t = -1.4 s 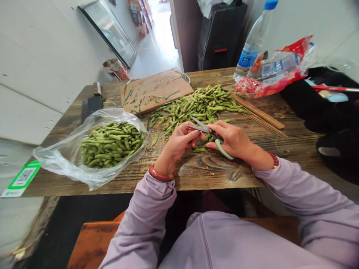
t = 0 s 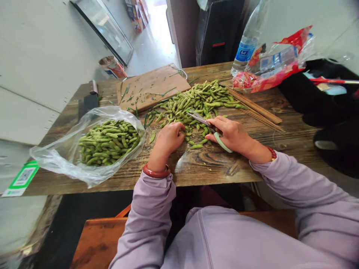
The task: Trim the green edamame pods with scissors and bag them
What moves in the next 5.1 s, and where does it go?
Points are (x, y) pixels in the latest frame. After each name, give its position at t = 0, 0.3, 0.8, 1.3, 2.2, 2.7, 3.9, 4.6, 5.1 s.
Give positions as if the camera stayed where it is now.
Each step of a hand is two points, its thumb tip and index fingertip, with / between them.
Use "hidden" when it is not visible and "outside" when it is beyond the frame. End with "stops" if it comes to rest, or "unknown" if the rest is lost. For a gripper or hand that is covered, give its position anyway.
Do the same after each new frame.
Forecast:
scissors with pale green handles: (211, 129) (211, 128) (210, 129) (208, 131) (209, 132) (207, 134) (212, 126) (210, 131) (213, 126)
green edamame pod: hidden hidden (181, 125) (184, 126) (190, 128) (192, 131) (191, 122) (189, 127) (178, 126)
left hand: (179, 134)/(186, 132) (180, 130)/(183, 130) (189, 125)/(187, 123) (196, 128)/(193, 128) (199, 131)/(200, 131) (203, 133)/(203, 135) (191, 124)/(188, 122) (197, 127)/(193, 128) (182, 116)/(178, 124)
right hand: (207, 136)/(205, 125) (207, 136)/(205, 125) (206, 137)/(204, 125) (205, 141)/(202, 127) (205, 141)/(204, 130) (202, 145)/(201, 129) (205, 137)/(204, 120) (205, 140)/(203, 127) (206, 135)/(206, 123)

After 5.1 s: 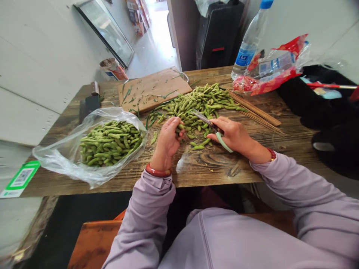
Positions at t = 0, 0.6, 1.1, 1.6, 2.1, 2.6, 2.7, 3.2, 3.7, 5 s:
left hand: (184, 118)/(180, 125) (193, 139)/(193, 137) (191, 129)/(192, 131) (200, 128)/(197, 128) (196, 126)/(191, 125) (191, 123)/(186, 122) (192, 123)/(187, 122) (200, 130)/(196, 127) (201, 130)/(200, 128) (193, 127)/(190, 126)

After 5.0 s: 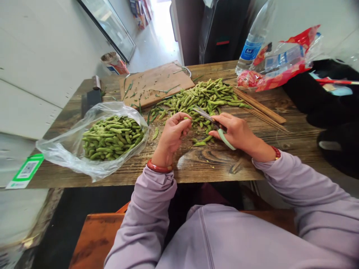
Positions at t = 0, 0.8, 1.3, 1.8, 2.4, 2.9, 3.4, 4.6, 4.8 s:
scissors with pale green handles: (215, 125) (213, 128) (211, 129) (210, 130) (217, 124) stops
green edamame pod: (187, 119) (192, 121) (193, 126) (193, 126) (177, 124) hidden hidden hidden hidden
left hand: (194, 122)/(191, 121) (200, 122)/(198, 125) (203, 126)/(201, 129) (203, 127)/(202, 131) (181, 112)/(179, 119) (191, 121)/(192, 121) (192, 120)/(192, 121) (198, 117)/(200, 120) (199, 119)/(200, 120)
right hand: (210, 133)/(208, 121) (209, 137)/(207, 124) (207, 141)/(204, 124) (207, 140)/(204, 127) (211, 131)/(210, 119) (212, 132)/(210, 118) (212, 131)/(211, 117) (211, 133)/(209, 120) (210, 134)/(209, 121)

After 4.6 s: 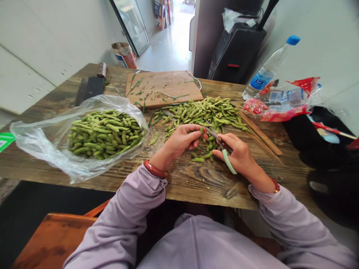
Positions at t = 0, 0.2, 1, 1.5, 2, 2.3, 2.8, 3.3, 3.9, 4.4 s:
green edamame pod: (201, 133) (202, 134) (200, 134) (198, 129) (196, 128) (197, 130) (195, 128) (201, 134) (204, 137) (203, 136)
left hand: (206, 134)/(206, 136) (206, 136)/(206, 136) (207, 137)/(207, 139) (206, 132)/(200, 134) (201, 127)/(200, 129) (201, 131)/(201, 128) (198, 127)/(194, 126) (206, 132)/(202, 131) (215, 141)/(214, 141) (215, 140)/(212, 140)

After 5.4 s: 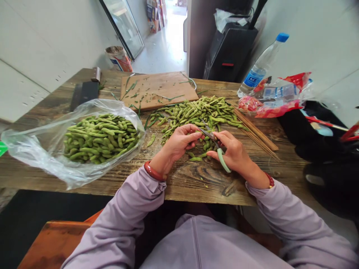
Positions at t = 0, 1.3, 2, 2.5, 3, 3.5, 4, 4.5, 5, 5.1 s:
scissors with pale green handles: (215, 143) (220, 138) (220, 138) (220, 140) (217, 142) stops
green edamame pod: hidden hidden (202, 134) (201, 134) (202, 133) (202, 136) (192, 129) (193, 130) (200, 133) (201, 134)
left hand: (206, 135)/(200, 135) (200, 135)/(202, 136) (204, 136)/(204, 135) (206, 131)/(202, 134) (210, 135)/(207, 137) (211, 137)/(206, 139) (191, 128)/(185, 123) (198, 130)/(193, 128) (211, 134)/(207, 139) (213, 135)/(208, 140)
right hand: (207, 153)/(209, 134) (213, 146)/(214, 133) (212, 147)/(213, 134) (212, 148)/(213, 134) (210, 152)/(210, 136) (210, 150)/(210, 139) (210, 151)/(211, 137) stops

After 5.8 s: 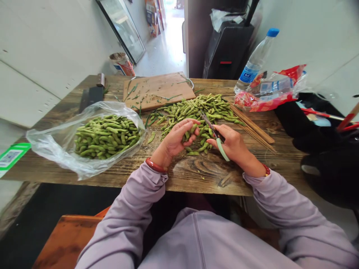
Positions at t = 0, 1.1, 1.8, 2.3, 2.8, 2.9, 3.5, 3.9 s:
scissors with pale green handles: (214, 132) (216, 132) (215, 131) (211, 136) (209, 140) stops
green edamame pod: hidden hidden (198, 135) (194, 129) (194, 133) (194, 132) (192, 129) (194, 131)
left hand: (196, 125)/(199, 126) (173, 147)/(175, 146) (200, 139)/(199, 138) (200, 131)/(198, 132) (203, 137)/(203, 136) (202, 136)/(202, 135) (195, 129)/(191, 127) (202, 134)/(198, 134)
right hand: (206, 141)/(208, 129) (208, 140)/(209, 128) (208, 138)/(209, 126) (204, 146)/(204, 130) (203, 148)/(201, 135) (204, 148)/(202, 136) (203, 147)/(203, 131) (201, 149)/(202, 134)

